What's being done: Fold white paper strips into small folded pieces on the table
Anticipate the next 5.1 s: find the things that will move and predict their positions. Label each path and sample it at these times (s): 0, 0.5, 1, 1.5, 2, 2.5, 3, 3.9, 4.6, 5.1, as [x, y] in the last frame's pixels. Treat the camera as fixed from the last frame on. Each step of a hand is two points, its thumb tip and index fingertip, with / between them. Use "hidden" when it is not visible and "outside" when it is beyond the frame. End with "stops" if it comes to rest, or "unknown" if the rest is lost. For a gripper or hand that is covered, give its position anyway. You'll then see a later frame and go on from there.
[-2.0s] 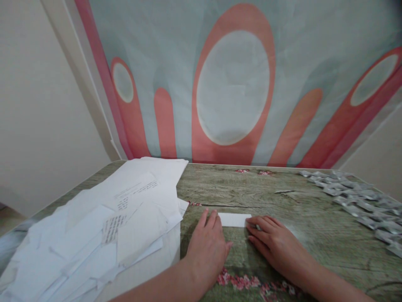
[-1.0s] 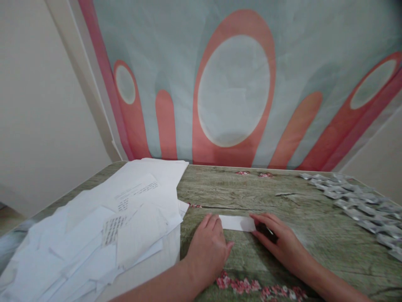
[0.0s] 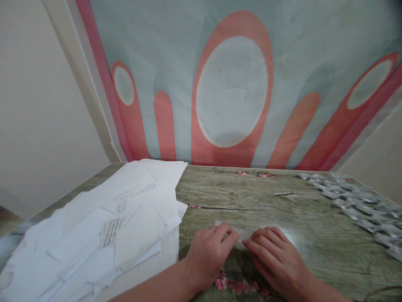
small white folded paper strip: [240, 234] [241, 246] [240, 236] [241, 233] [242, 228] [242, 230] [241, 231] [241, 231] [241, 233] [237, 230]
left hand: [232, 243]/[237, 240] [233, 246]/[236, 248] [232, 247]/[237, 242] [232, 235]/[231, 240] [259, 285]/[250, 238] unknown
right hand: [255, 254]/[242, 247] [258, 250]/[240, 244] [255, 247]/[245, 246] [253, 231]/[255, 241] [251, 228]/[256, 239] [252, 229]/[249, 223] [251, 230]/[248, 229] [250, 232]/[250, 230] [250, 231]/[247, 229] [255, 247]/[236, 240]

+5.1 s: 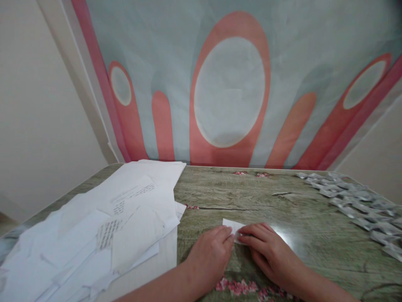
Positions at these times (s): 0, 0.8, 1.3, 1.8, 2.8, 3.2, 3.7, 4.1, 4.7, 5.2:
left hand: [231, 246]/[237, 239] [225, 240]/[230, 234] [225, 245]/[232, 235] [228, 248]/[231, 235] [231, 255]/[236, 237] [230, 252]/[233, 237] [223, 245]/[226, 235] [230, 243]/[231, 224] [230, 244]/[234, 241] [234, 238]/[234, 222]
right hand: [253, 247]/[235, 241] [249, 245]/[233, 237] [247, 245]/[232, 237] [251, 249]/[241, 243] [258, 239]/[240, 234] [253, 243]/[237, 238] [255, 244]/[238, 239] [248, 247]/[237, 237] [248, 244]/[239, 236] [249, 236]/[243, 230]

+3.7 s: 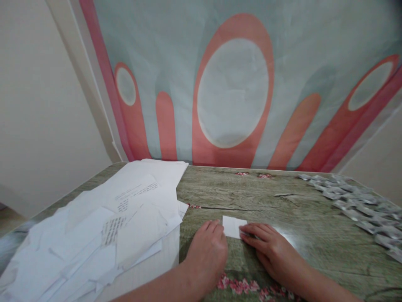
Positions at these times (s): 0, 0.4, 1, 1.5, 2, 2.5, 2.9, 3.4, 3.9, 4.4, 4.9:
small white folded paper strip: [234, 227] [235, 230] [234, 230] [240, 232] [241, 234] [243, 243] [246, 229] [240, 231] [239, 229] stops
left hand: [225, 244]/[227, 234] [231, 243]/[233, 223] [232, 243]/[235, 240] [236, 237]/[236, 221] [232, 227]/[231, 214] [237, 240]/[235, 221] [234, 241]/[238, 222] [236, 246]/[236, 246] [234, 242]/[238, 239] [236, 250]/[243, 236] [236, 251]/[242, 236]
right hand: [257, 244]/[239, 239] [250, 246]/[238, 236] [250, 244]/[241, 236] [251, 235]/[244, 230] [251, 238]/[246, 224] [252, 238]/[248, 224] [260, 237]/[250, 232] [249, 246]/[241, 245] [245, 238]/[246, 245] [246, 236]/[250, 242] [255, 245]/[241, 240]

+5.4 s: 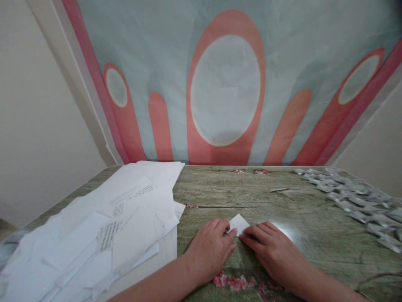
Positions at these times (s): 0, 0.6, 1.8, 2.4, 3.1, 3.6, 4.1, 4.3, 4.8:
left hand: [234, 248]/[239, 233] [234, 247]/[239, 232] [235, 248]/[237, 236] [238, 254]/[232, 240] [229, 240]/[232, 233] [235, 247]/[238, 231] stops
right hand: [251, 246]/[241, 241] [251, 247]/[241, 243] [249, 246]/[241, 241] [251, 246]/[244, 245] [256, 238]/[243, 230] [255, 239]/[242, 231] [254, 233]/[244, 226] [252, 232]/[244, 226] [257, 235]/[245, 227]

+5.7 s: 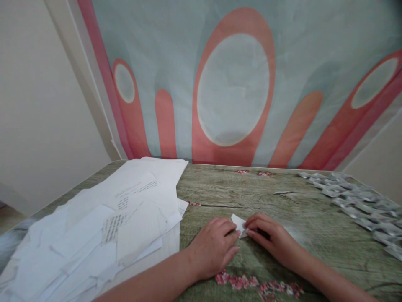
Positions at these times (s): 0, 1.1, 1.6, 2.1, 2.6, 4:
left hand: [240, 252]/[244, 237] [242, 257]/[247, 238] [242, 257]/[246, 238] [245, 254]/[247, 238] [245, 255]/[246, 238] [234, 238]/[238, 229]
right hand: [250, 233]/[248, 237] [247, 226]/[249, 232] [247, 226]/[249, 226] [247, 226]/[250, 218] [251, 224]/[253, 217] [248, 242]/[237, 238]

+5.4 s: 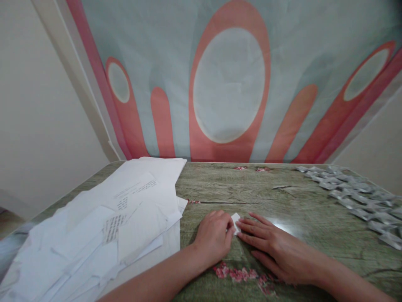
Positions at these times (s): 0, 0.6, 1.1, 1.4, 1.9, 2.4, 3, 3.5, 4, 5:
left hand: [232, 228]/[232, 230] [231, 229]/[234, 222] [239, 250]/[237, 233] [242, 256]/[236, 232] [242, 258]/[237, 231] [241, 256]/[237, 229] [236, 257]/[231, 230] [229, 235]/[225, 233] [227, 230]/[222, 220] [227, 227]/[223, 219]
right hand: [258, 254]/[235, 238] [254, 255]/[234, 239] [250, 251]/[236, 240] [249, 252]/[235, 238] [249, 251]/[235, 238] [246, 252]/[234, 234] [245, 250]/[234, 236] [244, 251]/[235, 237] [241, 250]/[233, 234] [238, 248]/[229, 225]

